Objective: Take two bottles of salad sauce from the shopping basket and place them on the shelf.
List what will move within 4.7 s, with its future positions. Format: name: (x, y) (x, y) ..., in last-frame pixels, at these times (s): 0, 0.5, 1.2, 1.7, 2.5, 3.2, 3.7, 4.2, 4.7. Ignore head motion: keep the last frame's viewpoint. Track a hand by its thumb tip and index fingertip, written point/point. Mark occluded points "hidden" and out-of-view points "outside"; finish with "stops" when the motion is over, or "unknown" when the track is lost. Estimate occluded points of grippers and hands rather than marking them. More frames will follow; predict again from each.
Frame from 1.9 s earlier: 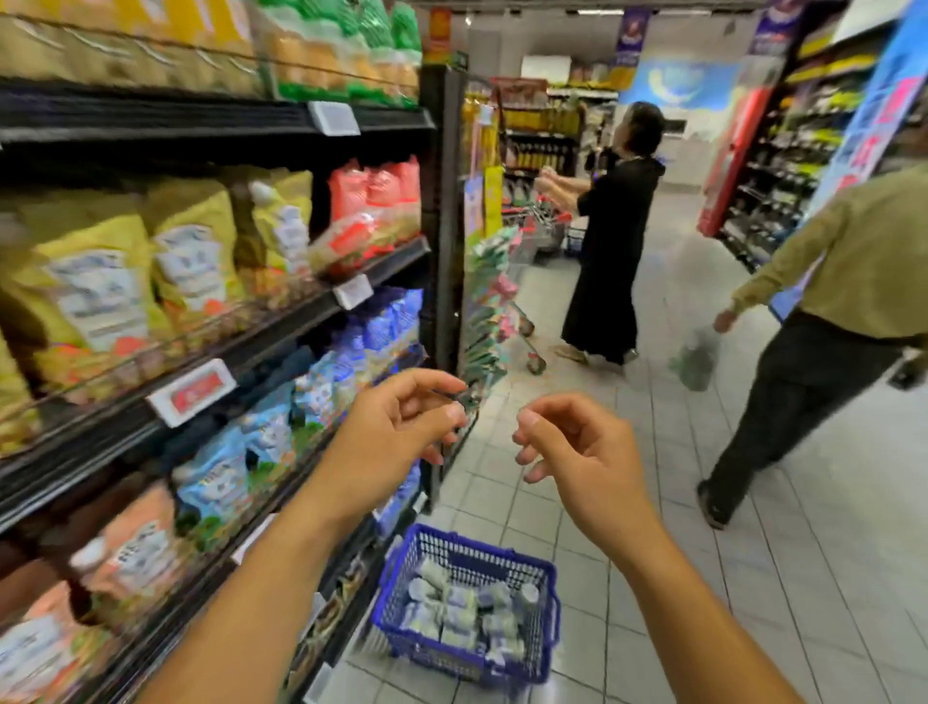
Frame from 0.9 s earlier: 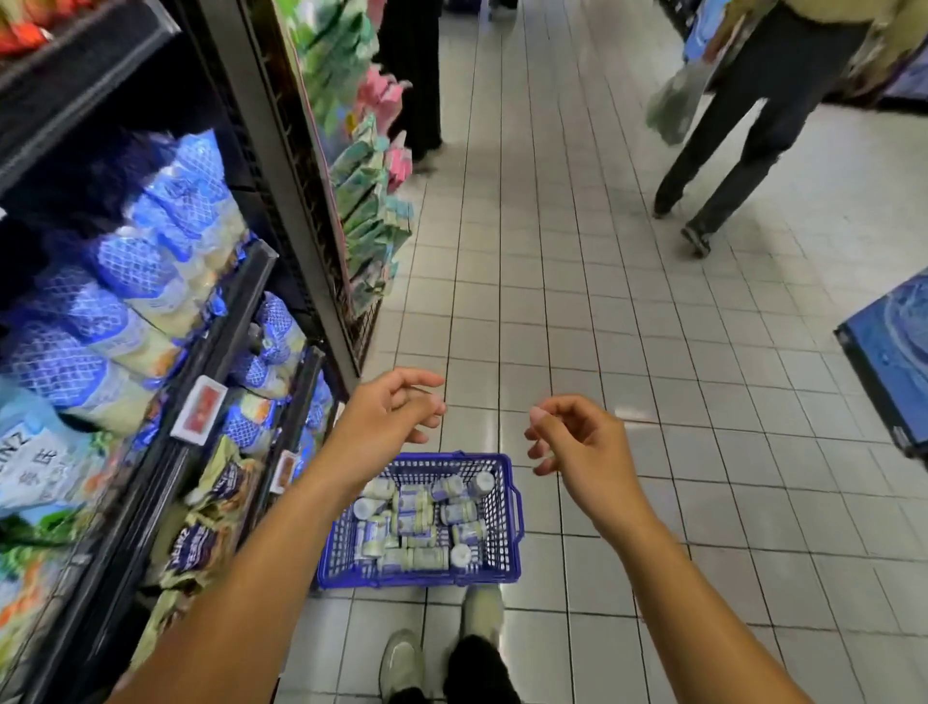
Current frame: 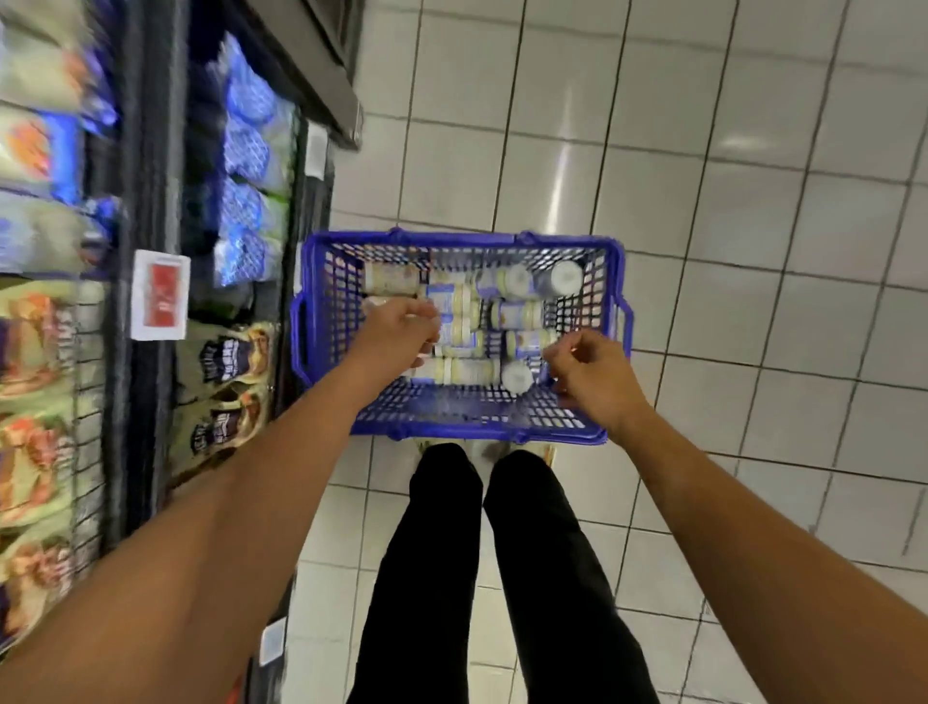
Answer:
white-lidded salad sauce jar: (452, 300) (452, 300) (454, 320) (462, 331) (455, 338) hidden hidden hidden hidden
white-lidded salad sauce jar: (454, 332) (454, 332) (462, 361) (504, 348) (609, 332) hidden hidden hidden hidden
left hand: (432, 323)/(437, 315) (442, 302)/(443, 272) (471, 320)/(460, 314) (467, 337)/(460, 313) (495, 391)/(427, 283) unknown
right hand: (552, 353)/(554, 362) (462, 343)/(465, 355) (455, 353)/(467, 354) (484, 362)/(496, 339) (558, 395)/(547, 305) unknown

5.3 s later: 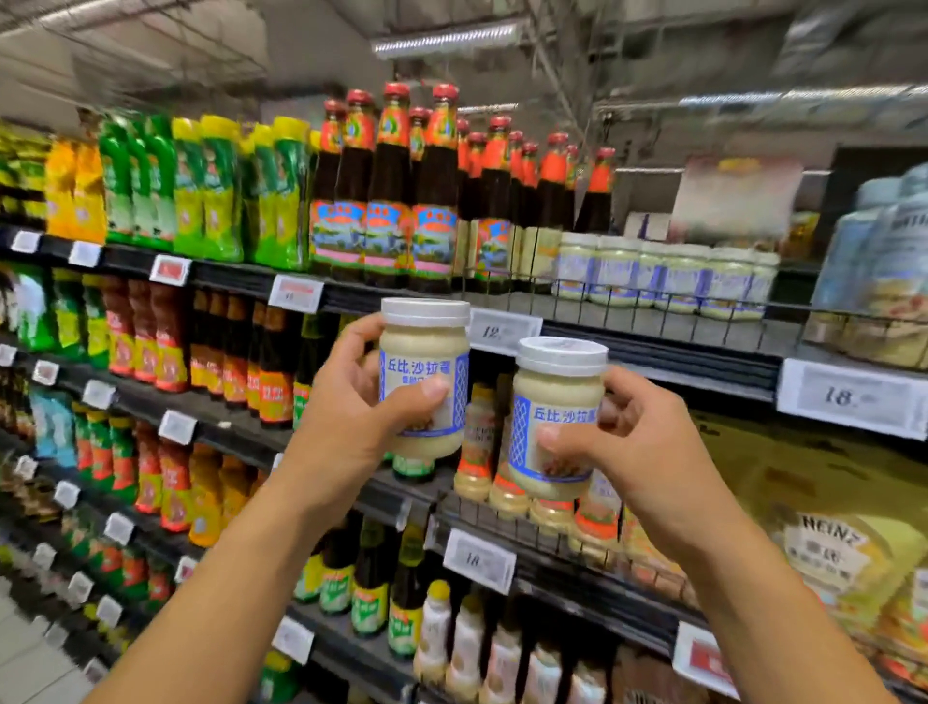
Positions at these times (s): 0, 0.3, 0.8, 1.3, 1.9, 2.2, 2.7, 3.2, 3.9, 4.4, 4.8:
white-lidded salad sauce jar: (423, 377) (442, 263) (540, 205) (573, 273) (611, 277) (651, 281) (658, 281) stops
white-lidded salad sauce jar: (555, 417) (557, 288) (644, 197) (634, 279) (665, 280) (704, 284) (701, 285) (707, 287) (698, 289) stops
left hand: (437, 381)/(411, 322) (447, 256)/(431, 203) (553, 211)/(560, 170) (577, 287)/(590, 246) (608, 290)/(603, 278) (652, 298)/(651, 249) (660, 296)/(661, 248) (659, 296)/(663, 246) (682, 255)/(691, 239) (740, 279)/(748, 267) outside
right hand: (548, 442)/(546, 388) (542, 299)/(548, 265) (607, 192)/(641, 206) (615, 282)/(631, 277) (650, 285)/(691, 299) (677, 292)/(732, 298) (684, 300)/(722, 305) (685, 300)/(726, 304) (670, 266)/(687, 278) (743, 329)/(743, 332) outside

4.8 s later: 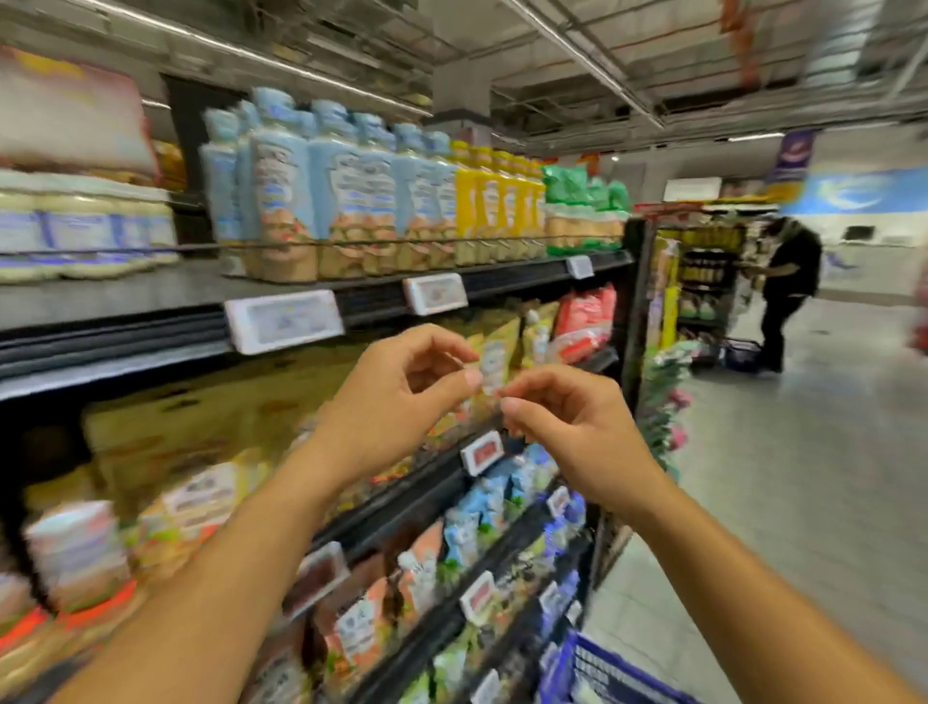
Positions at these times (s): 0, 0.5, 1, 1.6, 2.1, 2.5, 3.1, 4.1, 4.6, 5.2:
left hand: (479, 378)/(476, 367) (689, 472)/(697, 465) (730, 518)/(735, 510) (672, 506)/(677, 501) (649, 588)/(651, 588) (622, 689)/(623, 694) outside outside outside outside
right hand: (500, 400)/(500, 403) (761, 494)/(765, 484) (799, 536)/(795, 529) (724, 530)/(721, 523) (711, 628)/(706, 620) outside outside outside outside outside

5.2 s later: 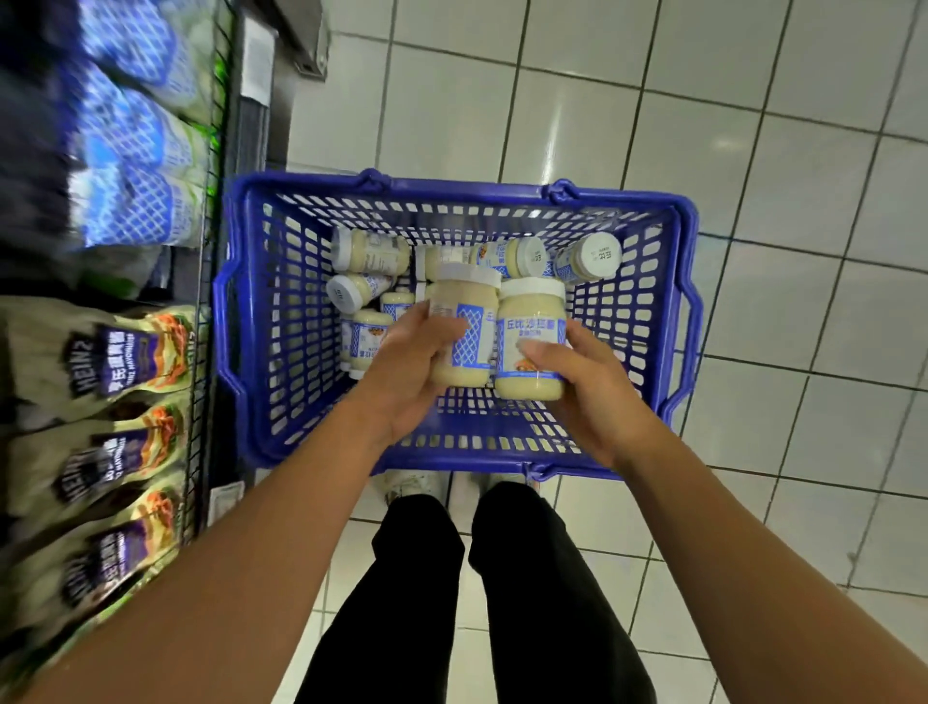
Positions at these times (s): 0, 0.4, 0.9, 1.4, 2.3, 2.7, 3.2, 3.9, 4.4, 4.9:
white-lidded salad sauce jar: (463, 325) (437, 339) hidden hidden hidden hidden hidden hidden hidden hidden
white-lidded salad sauce jar: (531, 338) (535, 358) hidden hidden hidden hidden hidden hidden hidden hidden
left hand: (468, 330)/(474, 308) (446, 351)/(464, 325) unknown
right hand: (517, 352)/(513, 329) (507, 387)/(524, 341) unknown

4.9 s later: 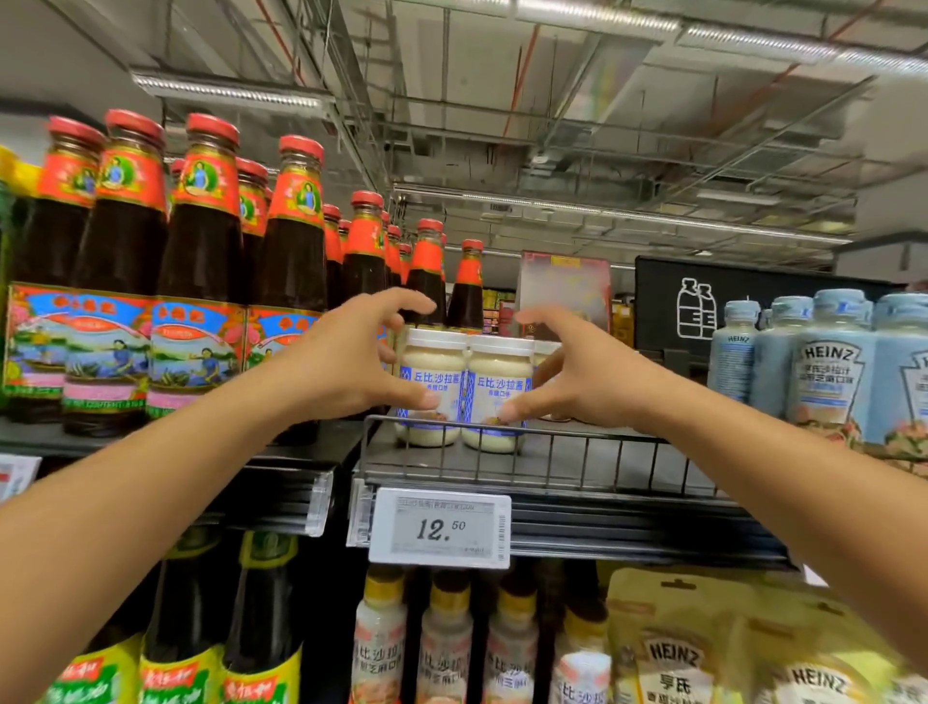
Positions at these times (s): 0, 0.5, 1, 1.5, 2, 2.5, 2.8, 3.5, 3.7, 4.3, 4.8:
white-lidded salad sauce jar: (496, 393) (494, 385) (480, 382) (476, 379) (475, 378) (483, 380) (483, 380) hidden hidden hidden hidden
left hand: (439, 409)/(444, 308) (449, 411)/(446, 334) (434, 399)/(435, 329) (433, 393)/(434, 330) (450, 374)/(456, 306) (512, 325)/(517, 279) (754, 465)/(760, 405) unknown
right hand: (496, 422)/(510, 330) (488, 408)/(502, 341) (478, 401)/(491, 344) (475, 398)/(489, 347) (483, 387)/(491, 327) (549, 357)/(547, 337) (807, 475)/(792, 445) unknown

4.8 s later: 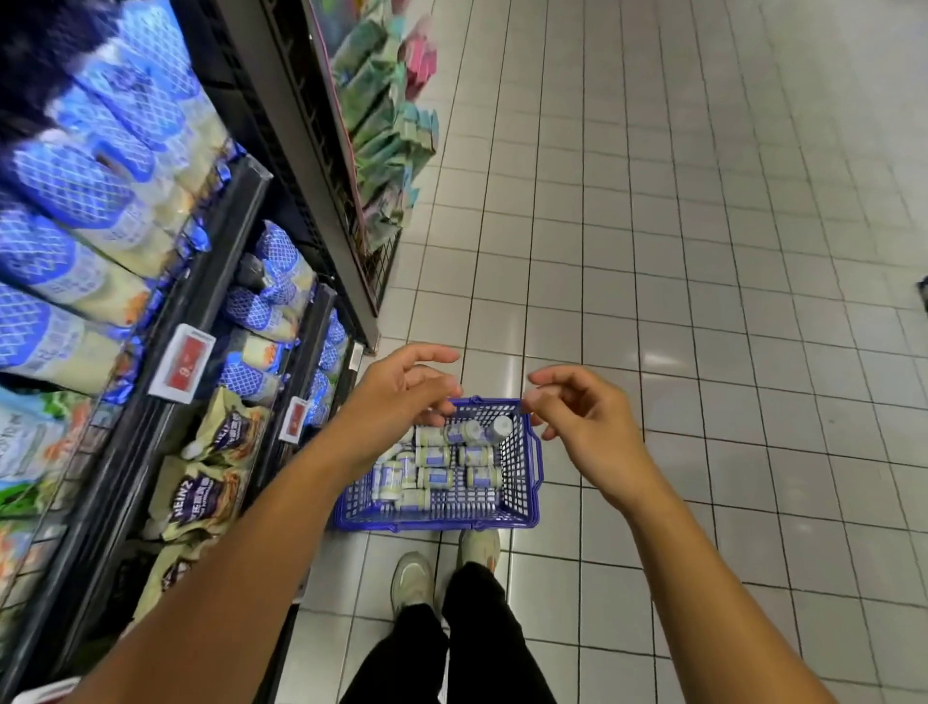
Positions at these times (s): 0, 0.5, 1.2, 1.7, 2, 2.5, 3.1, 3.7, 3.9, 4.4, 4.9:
white-lidded salad sauce jar: (435, 478) (435, 478) (435, 478) (433, 475) (435, 475) (450, 446) (410, 364) (266, 413) (144, 563) outside hidden
white-lidded salad sauce jar: (483, 478) (483, 478) (483, 478) (481, 476) (476, 480) (476, 455) (455, 363) (329, 368) (209, 490) outside hidden
left hand: (453, 379)/(458, 358) (441, 425)/(444, 419) (444, 466)/(445, 475) (437, 469)/(445, 480) (438, 471)/(441, 482) (450, 453)/(459, 457) (429, 393)/(415, 375) (344, 433)/(281, 410) (255, 538)/(175, 535) outside unknown
right hand: (529, 393)/(528, 383) (503, 433)/(499, 432) (473, 464)/(469, 473) (473, 463)/(476, 481) (468, 472)/(468, 484) (467, 460)/(470, 459) (445, 396)/(457, 371) (326, 431)/(324, 365) (240, 532)/(212, 464) outside unknown

